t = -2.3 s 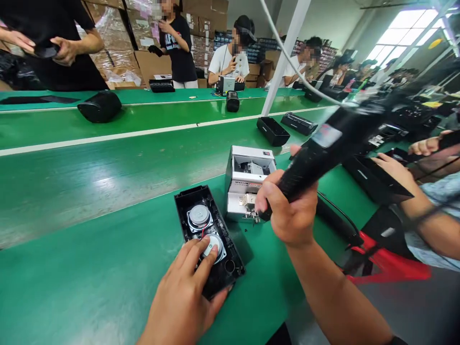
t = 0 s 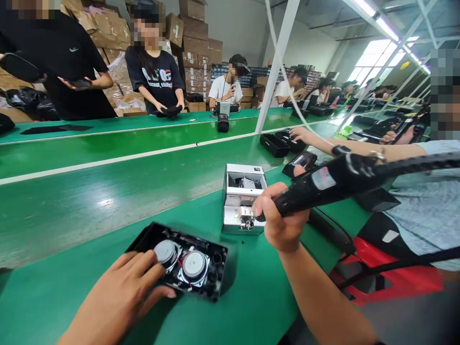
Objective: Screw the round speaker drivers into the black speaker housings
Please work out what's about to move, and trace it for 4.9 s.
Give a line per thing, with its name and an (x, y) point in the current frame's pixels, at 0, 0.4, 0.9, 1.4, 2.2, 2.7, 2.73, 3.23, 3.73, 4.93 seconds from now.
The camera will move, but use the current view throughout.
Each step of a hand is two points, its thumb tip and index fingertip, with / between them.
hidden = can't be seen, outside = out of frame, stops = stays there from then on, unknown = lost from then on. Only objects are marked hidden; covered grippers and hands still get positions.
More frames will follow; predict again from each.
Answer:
black electric screwdriver: (316, 187) (281, 196) (297, 177) (267, 214) (249, 210) (237, 223) (235, 219) (305, 196) (268, 274) (263, 294)
black speaker housing: (180, 262) (167, 294) (171, 286) (174, 291) (172, 291) (169, 289) (167, 288) (189, 288) (197, 300) (196, 309)
left hand: (172, 278)/(164, 282) (191, 294)/(195, 302) (191, 298)/(197, 266) (195, 299)/(199, 263) (198, 295)/(199, 263) (196, 300)/(198, 263) (196, 301)/(197, 262) (204, 289)/(180, 260) (198, 343)/(196, 257) outside/(198, 258)
right hand: (263, 199)/(285, 175) (255, 207)/(264, 189) (253, 196)/(270, 176) (235, 223)/(258, 188) (211, 235)/(226, 206) (202, 244)/(209, 227) (201, 244)/(208, 224) (257, 203)/(284, 176) (234, 277)/(264, 231) (203, 296)/(216, 264)

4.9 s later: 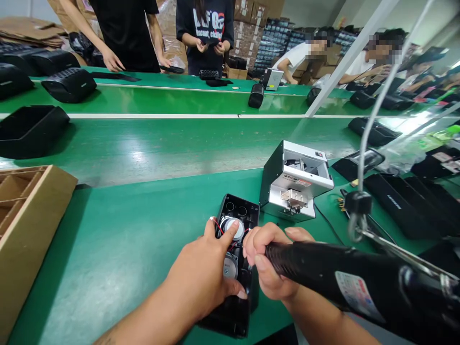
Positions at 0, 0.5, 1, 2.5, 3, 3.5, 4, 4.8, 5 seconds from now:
black electric screwdriver: (345, 280) (359, 236) (424, 179) (446, 193) (415, 190) (389, 198) (330, 189) (306, 201) (303, 206)
black speaker housing: (231, 264) (225, 250) (234, 244) (240, 242) (241, 242) (238, 240) (240, 238) stops
left hand: (238, 293)/(236, 223) (221, 261)/(224, 221) (228, 238)/(217, 209) (246, 238)/(250, 237) (245, 238)/(251, 237) (255, 261)/(233, 205) (249, 260)/(233, 202) stops
right hand: (256, 258)/(283, 235) (288, 233)/(306, 210) (325, 184)/(363, 165) (352, 203)/(397, 165) (337, 197)/(360, 172) (311, 204)/(349, 174) (274, 206)/(301, 177) (261, 214)/(265, 218) (257, 219)/(266, 218)

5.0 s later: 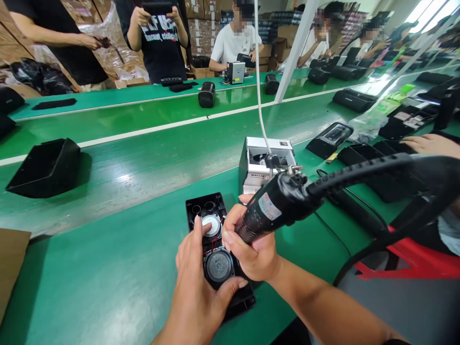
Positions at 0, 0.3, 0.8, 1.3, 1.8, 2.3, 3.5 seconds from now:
black electric screwdriver: (267, 209) (266, 210) (262, 201) (262, 210) (244, 209) (365, 175) (343, 221)
black speaker housing: (218, 255) (218, 255) (218, 254) (218, 255) (216, 257) (208, 252) (221, 235)
left hand: (232, 271)/(199, 222) (232, 271)/(196, 222) (231, 268)/(196, 221) (232, 270)/(194, 222) (229, 281)/(208, 246) (219, 305)/(217, 263) (239, 274)/(227, 244)
right hand: (224, 235)/(231, 233) (223, 237)/(230, 240) (223, 232)/(233, 230) (219, 235)/(231, 205) (215, 235)/(230, 223) (287, 196)/(290, 182) (270, 228)/(306, 189)

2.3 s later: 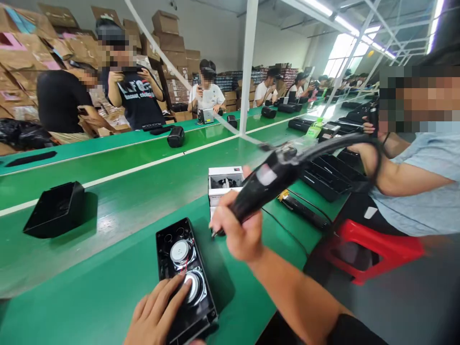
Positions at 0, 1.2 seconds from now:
black electric screwdriver: (257, 190) (255, 220)
black speaker housing: (185, 278) (197, 258)
left hand: (198, 334)/(192, 285) (216, 296)/(201, 265)
right hand: (216, 210)/(222, 201) (220, 237)/(238, 204)

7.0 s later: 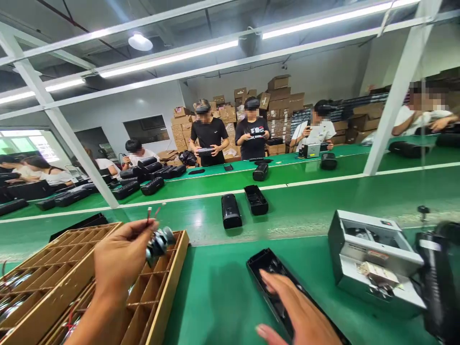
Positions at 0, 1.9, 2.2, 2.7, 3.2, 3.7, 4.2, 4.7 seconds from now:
black electric screwdriver: (438, 283) (438, 283) (438, 283) (438, 283) (438, 283) (438, 283) (454, 304) outside
black speaker housing: (287, 297) hidden (294, 316) outside outside outside (296, 323) (310, 326)
round speaker driver: (154, 249) outside (269, 304) (302, 303) (302, 303) (298, 304) (295, 301) (306, 302)
round speaker driver: (165, 239) (211, 301) stops
left hand: (161, 221)/(152, 219) outside/(284, 335) (283, 324)/(267, 284) (298, 314)/(305, 295) (295, 311)/(302, 294) (295, 313)/(298, 293) (300, 307)/(297, 293) (299, 306)/(305, 288)

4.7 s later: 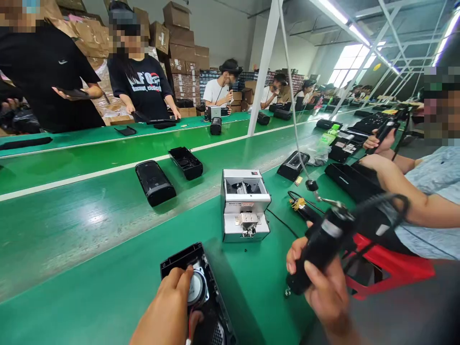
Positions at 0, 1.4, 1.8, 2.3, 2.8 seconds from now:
black electric screwdriver: (321, 247) (223, 193) (216, 200) (207, 215) (274, 199)
black speaker housing: (201, 302) (210, 331) (209, 331) (207, 335) (202, 315)
left hand: (186, 298)/(195, 269) (185, 306)/(197, 280) (186, 307)/(197, 279) (181, 309)/(196, 287) (188, 292)/(196, 268)
right hand: (307, 258)/(308, 237) (192, 230)/(205, 220) (190, 231)/(202, 220) (181, 252)/(194, 227) (221, 229)/(228, 222)

